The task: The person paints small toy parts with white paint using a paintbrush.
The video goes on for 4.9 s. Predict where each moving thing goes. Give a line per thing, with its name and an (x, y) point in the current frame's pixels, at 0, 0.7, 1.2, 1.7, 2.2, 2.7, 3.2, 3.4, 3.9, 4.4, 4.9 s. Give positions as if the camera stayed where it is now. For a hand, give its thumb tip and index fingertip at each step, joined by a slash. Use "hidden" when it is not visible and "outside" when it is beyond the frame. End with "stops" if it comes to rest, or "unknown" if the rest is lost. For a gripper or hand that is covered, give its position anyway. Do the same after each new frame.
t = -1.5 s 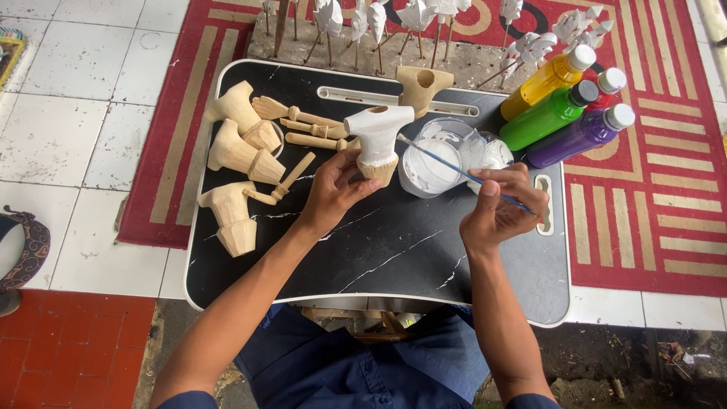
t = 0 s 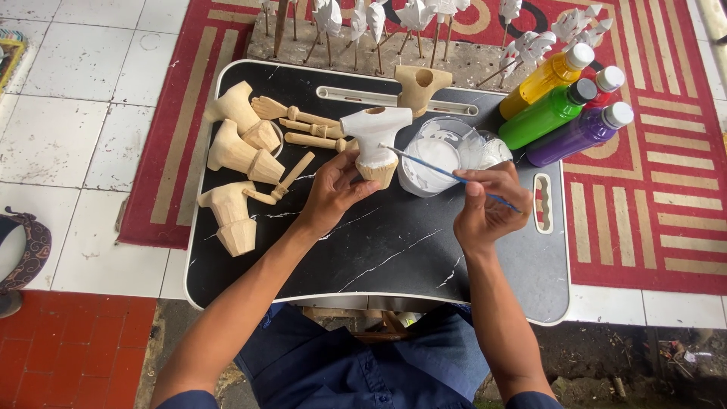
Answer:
blue paintbrush: (453, 177) (467, 167) (453, 182) (455, 173) (458, 175) (449, 181) (466, 180) (466, 181) (446, 187) (454, 175) (456, 175)
right hand: (473, 178)/(481, 188) (489, 170)/(500, 180) (475, 184)/(485, 192) (473, 176)/(483, 187) (473, 174)/(481, 187) (463, 179)/(475, 189) (490, 191)/(486, 186) (500, 196)/(482, 188) (445, 185)/(460, 190) (457, 172)/(467, 181) (459, 170)/(468, 180)

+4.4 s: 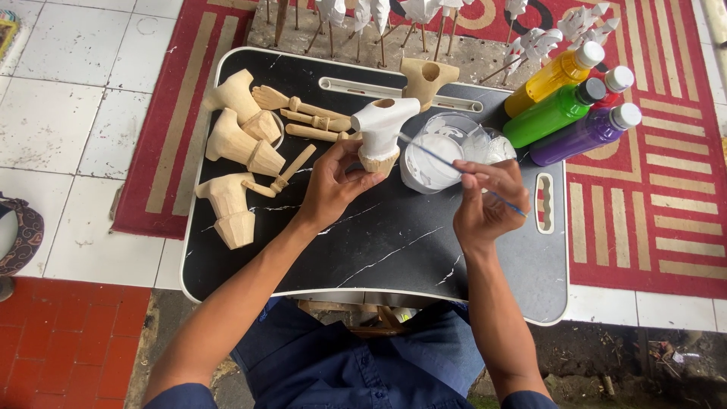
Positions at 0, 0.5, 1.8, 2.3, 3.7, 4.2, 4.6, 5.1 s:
blue paintbrush: (461, 172) (464, 171) (476, 165) (488, 167) (496, 161) (496, 162) (501, 162) (502, 157)
right hand: (464, 169)/(474, 178) (467, 166)/(476, 177) (479, 166)/(485, 174) (495, 172)/(501, 178) (493, 150)/(493, 158) (495, 149)/(494, 155) (510, 151)/(497, 156) (517, 145)/(502, 152)

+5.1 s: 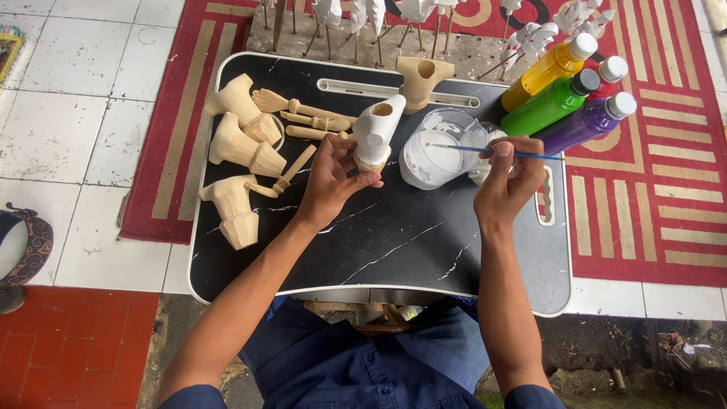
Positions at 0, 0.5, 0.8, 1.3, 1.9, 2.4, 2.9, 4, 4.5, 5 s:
blue paintbrush: (495, 151) (483, 152) (508, 157) (454, 190) (432, 191) (433, 192) (438, 191) (433, 195) (434, 192) (444, 190)
right hand: (509, 139)/(495, 147) (488, 144)/(478, 147) (526, 162)/(510, 157) (463, 201)/(455, 189) (435, 204)/(429, 192) (438, 205)/(431, 192) (445, 205)/(437, 192) (437, 208)/(429, 196) (440, 207)/(432, 194) (453, 205)/(444, 192)

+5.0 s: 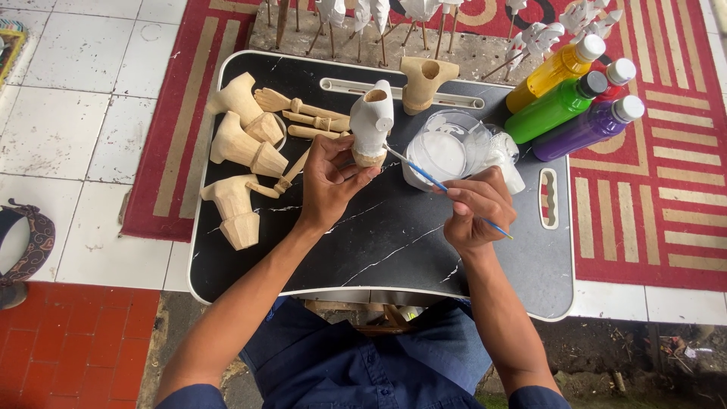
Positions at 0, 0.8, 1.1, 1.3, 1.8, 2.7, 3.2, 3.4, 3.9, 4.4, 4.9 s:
blue paintbrush: (448, 191) (441, 191) (442, 190) (445, 191) (453, 181) (442, 188) (437, 189) (441, 188) (453, 180) (442, 188) (432, 197)
right hand: (457, 206)/(448, 193) (448, 206)/(440, 193) (451, 204)/(442, 191) (454, 203)/(444, 190) (462, 192)/(452, 181) (448, 199)/(438, 184) (447, 203)/(435, 191) (450, 199)/(440, 187) (463, 186)/(452, 177) (451, 201)/(441, 189) (449, 207)/(441, 193)

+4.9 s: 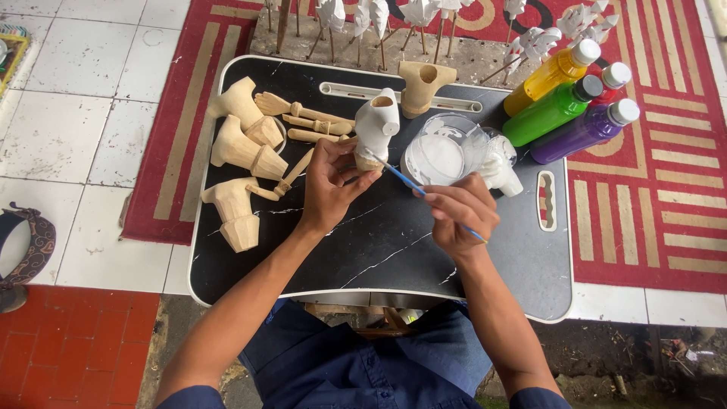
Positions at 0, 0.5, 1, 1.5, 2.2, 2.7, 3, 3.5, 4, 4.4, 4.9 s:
blue paintbrush: (431, 199) (443, 187) (452, 187) (438, 192) (442, 189) (457, 184) (427, 188) (447, 184) (443, 183) (432, 189) (455, 175)
left hand: (377, 175)/(353, 152) (376, 176)/(353, 152) (374, 176)/(355, 153) (375, 176)/(350, 153) (363, 178)/(355, 152) (365, 175)/(357, 149) (371, 173)/(351, 150) (375, 171)/(347, 148) (376, 170)/(345, 150) (378, 171)/(345, 149) (380, 173)/(348, 129)
right hand: (448, 208)/(439, 195) (454, 199)/(445, 188) (465, 201)/(453, 189) (448, 203)/(438, 191) (455, 202)/(440, 190) (474, 198)/(457, 183) (437, 203)/(425, 192) (458, 199)/(445, 184) (452, 195)/(440, 180) (438, 201)/(426, 188) (467, 183)/(453, 173)

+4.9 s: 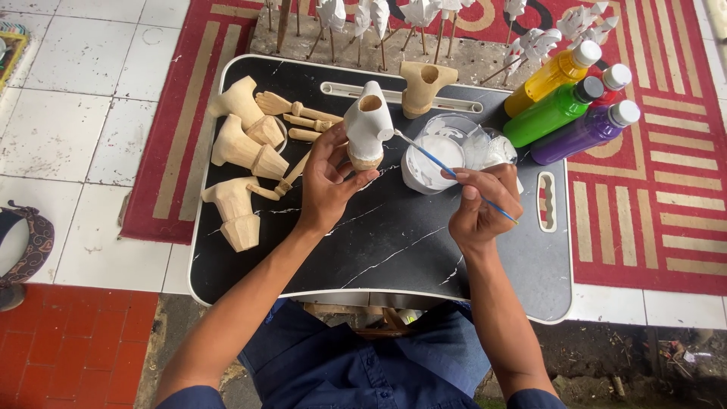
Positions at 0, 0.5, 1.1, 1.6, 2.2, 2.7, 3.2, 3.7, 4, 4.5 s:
white-painted wooden puppet torso: (367, 126) (368, 132) (374, 131) (375, 128) (370, 128) (369, 128) (362, 129) (368, 127) (368, 129) (379, 137)
blue paintbrush: (457, 176) (450, 192) (450, 188) (453, 184) (446, 188) (432, 199) (440, 188) (446, 190) (456, 184) (460, 187)
left hand: (382, 174)/(349, 130) (386, 179)/(358, 147) (385, 179)/(362, 143) (382, 175)/(358, 138) (383, 174)/(357, 145) (387, 175)/(351, 144) (385, 171)/(344, 144) (382, 175)/(355, 147) (377, 177)/(359, 147) (378, 183)/(371, 150)
right hand: (469, 184)/(455, 173) (466, 205)/(451, 193) (460, 195)/(446, 183) (463, 190)/(450, 181) (454, 198)/(442, 186) (439, 215)/(426, 199) (450, 200)/(437, 184) (455, 199)/(440, 185) (473, 197)/(455, 182) (477, 195)/(458, 183)

